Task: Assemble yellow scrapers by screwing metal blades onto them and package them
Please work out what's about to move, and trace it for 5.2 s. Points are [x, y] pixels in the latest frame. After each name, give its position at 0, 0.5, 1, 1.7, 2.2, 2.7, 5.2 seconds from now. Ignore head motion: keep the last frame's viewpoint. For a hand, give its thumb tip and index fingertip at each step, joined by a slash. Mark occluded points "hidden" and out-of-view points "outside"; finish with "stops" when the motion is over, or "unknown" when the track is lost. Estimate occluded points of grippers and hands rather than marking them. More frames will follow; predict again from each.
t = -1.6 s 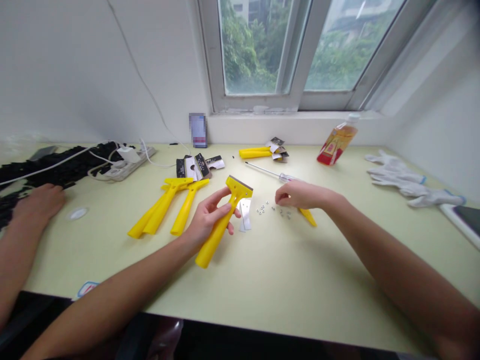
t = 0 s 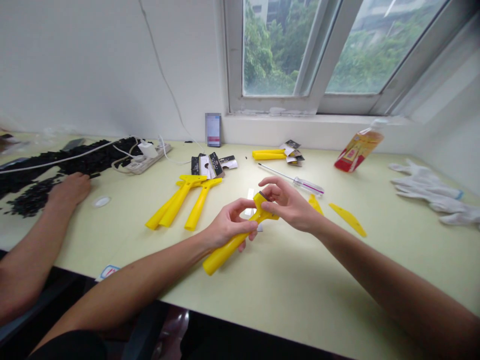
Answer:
yellow scraper with blade: [237, 238] [237, 239] [234, 232] [228, 221] stops
purple-handled screwdriver: [293, 181] [293, 181] [293, 181] [312, 157] [299, 172] [294, 172] [288, 177]
small metal screw: [261, 203] [260, 204] [252, 198] [239, 189] [239, 190] [238, 189] hidden
left hand: [259, 225]/[258, 208] [259, 222]/[257, 211] [254, 213]/[249, 204] [242, 202]/[238, 194] [238, 198]/[236, 192] [244, 201]/[237, 193] [239, 196]/[233, 191]
right hand: [262, 204]/[259, 187] [261, 205]/[255, 189] [288, 183]/[283, 167] [337, 154]/[340, 147] [332, 156]/[332, 151] [328, 157]/[329, 151] [337, 168]/[335, 142]

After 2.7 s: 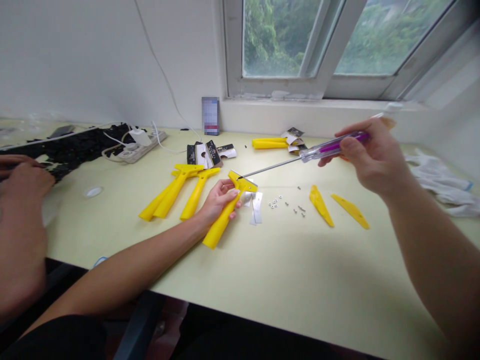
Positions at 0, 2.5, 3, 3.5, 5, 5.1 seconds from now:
right hand: [340, 142]/[341, 136] [352, 154]/[352, 122] [351, 149]/[348, 127] [349, 151]/[350, 127] [332, 159]/[333, 132] [339, 149]/[336, 135]

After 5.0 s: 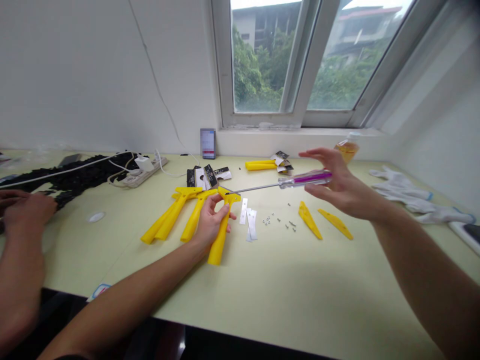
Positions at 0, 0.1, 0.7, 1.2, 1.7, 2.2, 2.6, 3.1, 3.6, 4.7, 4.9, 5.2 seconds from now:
yellow scraper with blade: [223, 226] [224, 226] [224, 227] [221, 224] [219, 224] [242, 214] [246, 208] [263, 182] [308, 141] [282, 188] [279, 191] [274, 195]
purple-handled screwdriver: [282, 184] [284, 182] [284, 182] [284, 180] [293, 181] [293, 191] stops
black and white packaging card: hidden hidden hidden hidden hidden hidden hidden [199, 173] [228, 171] [260, 224] [264, 229] [261, 235]
left hand: [234, 204]/[226, 199] [234, 204]/[227, 199] [233, 205]/[227, 197] [232, 201]/[226, 194] [231, 203]/[229, 195] [245, 224]/[254, 215] [246, 218]/[250, 209] [204, 178]/[193, 175] [221, 181]/[227, 164] [243, 226]/[259, 225] [248, 239]/[261, 225] [242, 228]/[256, 230]
right hand: [305, 179]/[304, 158] [309, 171]/[307, 160] [305, 175]/[308, 157] [313, 158]/[305, 162] [310, 183]/[306, 173] [283, 187]/[276, 175] [263, 205]/[262, 178] [288, 177]/[296, 153] [327, 151]/[350, 125] [300, 174]/[303, 155] [298, 176]/[300, 158] [290, 181]/[292, 165]

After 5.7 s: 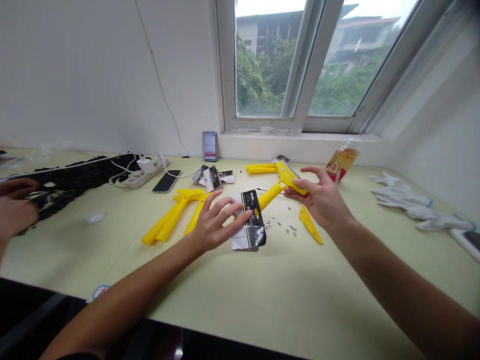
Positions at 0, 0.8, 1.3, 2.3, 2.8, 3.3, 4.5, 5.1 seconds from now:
yellow scraper with blade: [271, 194] [259, 199] [248, 188] [270, 161] [269, 171] stops
black and white packaging card: [248, 222] [237, 203] [256, 188] [292, 151] [287, 167] stops
yellow scraper handle: [196, 215] [196, 215] [196, 215] [196, 215] [196, 215] hidden [218, 209] [222, 191]
metal scraper blade: [251, 228] [251, 228] [251, 228] [251, 228] [251, 228] [251, 228] [252, 227] [255, 216]
left hand: [238, 217]/[250, 214] [227, 203]/[240, 195] [249, 194]/[254, 180] [254, 205]/[257, 176] unknown
right hand: [293, 181]/[302, 171] [275, 197]/[278, 175] [287, 176]/[286, 168] [293, 154]/[294, 156] [294, 167]/[295, 170] [299, 170]/[298, 171] [254, 239]/[246, 212] [267, 210]/[257, 192]

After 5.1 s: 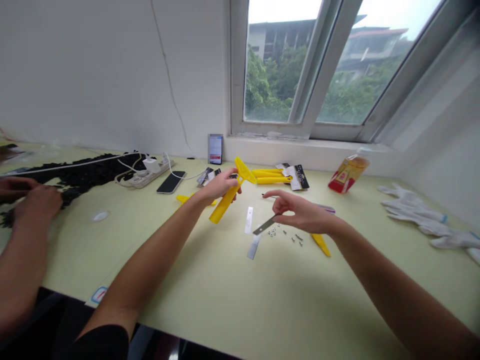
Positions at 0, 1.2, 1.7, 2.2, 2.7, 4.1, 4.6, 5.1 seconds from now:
yellow scraper handle: [229, 196] [269, 221] [263, 225] [254, 235] [251, 239] [250, 242] [237, 251] [232, 247]
metal scraper blade: [265, 225] [278, 186] [277, 191] [282, 199] [285, 202] [287, 207] [268, 221] [259, 218]
yellow plastic cover plate: [320, 243] [320, 243] [320, 243] [320, 243] [320, 243] [320, 243] [320, 243] [316, 228]
left hand: [239, 186]/[243, 176] [277, 189]/[279, 195] [279, 190]/[277, 198] [281, 195]/[275, 209] [283, 198]/[277, 210] [274, 219]/[275, 221] [261, 229]/[262, 235] [255, 225]/[255, 232]
right hand: [275, 218]/[265, 198] [289, 190]/[296, 172] [285, 198]/[283, 181] [281, 203]/[277, 189] [281, 202]/[280, 186] [279, 207]/[276, 187] [267, 220]/[261, 204] [315, 233]/[307, 217]

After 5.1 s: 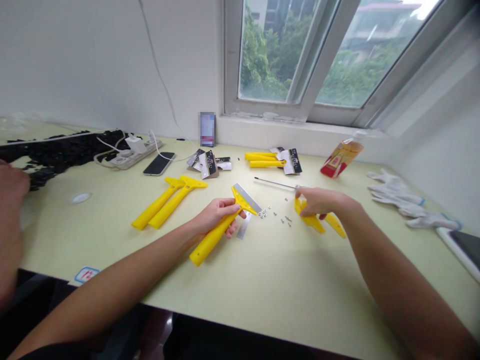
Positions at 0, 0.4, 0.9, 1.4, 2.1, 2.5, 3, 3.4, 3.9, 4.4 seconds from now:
yellow scraper handle: [221, 228] [224, 234] [226, 234] [227, 235] [228, 239] [228, 241] [222, 248] [220, 248] [214, 234] [220, 243]
metal scraper blade: [247, 198] [254, 206] [253, 206] [253, 205] [250, 199] [252, 202] [248, 205] [252, 208] [242, 201] [254, 218]
yellow plastic cover plate: [305, 209] [306, 197] [273, 189] [257, 193] [253, 203] [250, 205] [248, 212] [252, 216] [241, 206] [249, 220]
small metal fastener: hidden hidden hidden hidden hidden hidden hidden hidden [268, 207] [253, 206]
left hand: [245, 207]/[245, 214] [249, 215]/[250, 222] [250, 214]/[250, 219] [250, 214]/[250, 218] [249, 214]/[252, 216] [246, 208]/[250, 213] [249, 209]/[247, 217] [250, 212]/[248, 222] [243, 205]/[239, 209] [254, 218]/[251, 222]
right hand: [303, 215]/[296, 200] [296, 194]/[304, 198] [279, 192]/[266, 190] [262, 199]/[256, 194] [257, 206]/[250, 203] [252, 207]/[253, 207] [248, 212]/[244, 195] [255, 205]/[246, 193] [274, 207]/[270, 210] [255, 206]/[255, 209]

